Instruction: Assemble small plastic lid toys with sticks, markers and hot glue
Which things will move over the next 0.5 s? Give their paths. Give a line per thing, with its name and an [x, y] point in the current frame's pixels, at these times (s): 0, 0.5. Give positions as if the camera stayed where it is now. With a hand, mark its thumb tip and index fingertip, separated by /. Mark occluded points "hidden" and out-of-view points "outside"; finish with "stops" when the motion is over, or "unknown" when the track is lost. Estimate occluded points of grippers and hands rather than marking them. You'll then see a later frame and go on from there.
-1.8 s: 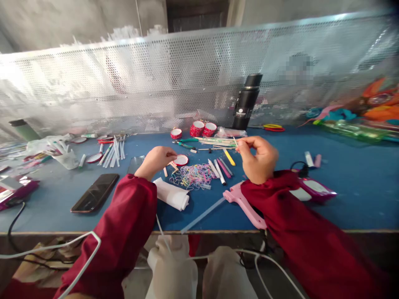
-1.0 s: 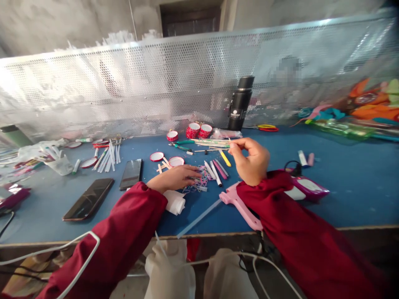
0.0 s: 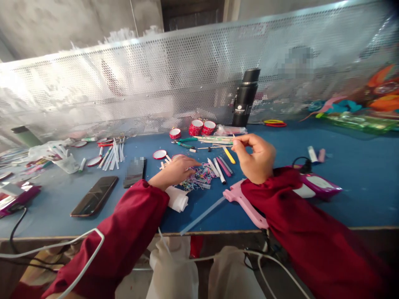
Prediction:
left hand: [194, 171]/[202, 168] [190, 169]/[189, 170]

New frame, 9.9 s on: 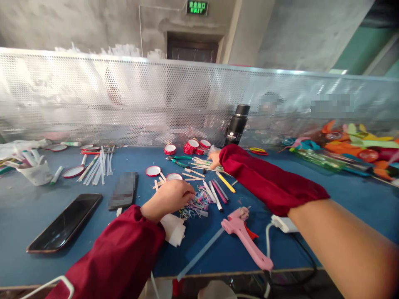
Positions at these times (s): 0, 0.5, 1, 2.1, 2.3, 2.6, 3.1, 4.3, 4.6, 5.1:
flat wooden craft stick: hidden hidden hidden [217, 256] [233, 267] [217, 253] [217, 248] [220, 256] [221, 259] [224, 254]
left hand: [193, 194]/[195, 197] [204, 216]/[207, 212] [202, 212]/[204, 208] [174, 178]/[177, 179] [175, 178]/[177, 179] [176, 179]/[177, 182] [181, 182]/[182, 184] [176, 178]/[178, 179] [170, 172]/[173, 174] [168, 166]/[169, 168]

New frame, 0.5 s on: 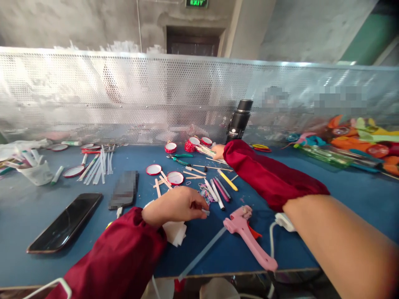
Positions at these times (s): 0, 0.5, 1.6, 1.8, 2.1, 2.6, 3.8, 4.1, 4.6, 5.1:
flat wooden craft stick: hidden hidden [219, 257] [236, 269] [219, 254] [220, 249] [222, 257] [223, 260] [227, 255] [227, 253]
left hand: [206, 216]/[209, 211] [203, 211]/[206, 207] [175, 177]/[178, 178] [176, 176]/[178, 177] [177, 177]/[178, 180] [182, 180]/[183, 183] [177, 176]/[179, 178] [171, 171]/[174, 172] [168, 164]/[169, 166] [175, 168]/[175, 171]

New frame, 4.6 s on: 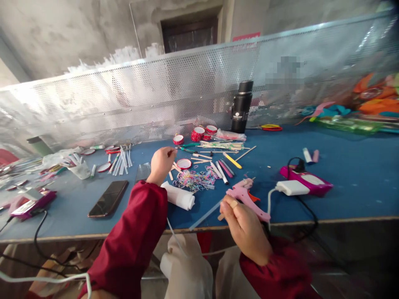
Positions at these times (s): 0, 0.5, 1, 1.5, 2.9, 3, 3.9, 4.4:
flat wooden craft stick: [226, 211] [227, 210] [225, 207] [221, 203] [198, 158] [198, 158] [194, 163] [196, 171]
white marker: [216, 170] [216, 170] [216, 170] [216, 170] [216, 170] [216, 170] [242, 188] [221, 183]
left hand: [175, 152]/[177, 154] [181, 155]/[183, 157] [197, 165]/[201, 165] [220, 182]/[225, 179] [203, 162]/[200, 164] [202, 161]/[200, 164] [201, 163]/[201, 164] [201, 177]/[200, 181]
right hand: [223, 203]/[220, 211] [222, 202]/[221, 211] [220, 202]/[219, 211] [226, 200]/[218, 204] [218, 170]/[217, 174] [218, 170]/[219, 174] [254, 173]/[253, 181] [211, 174]/[218, 180]

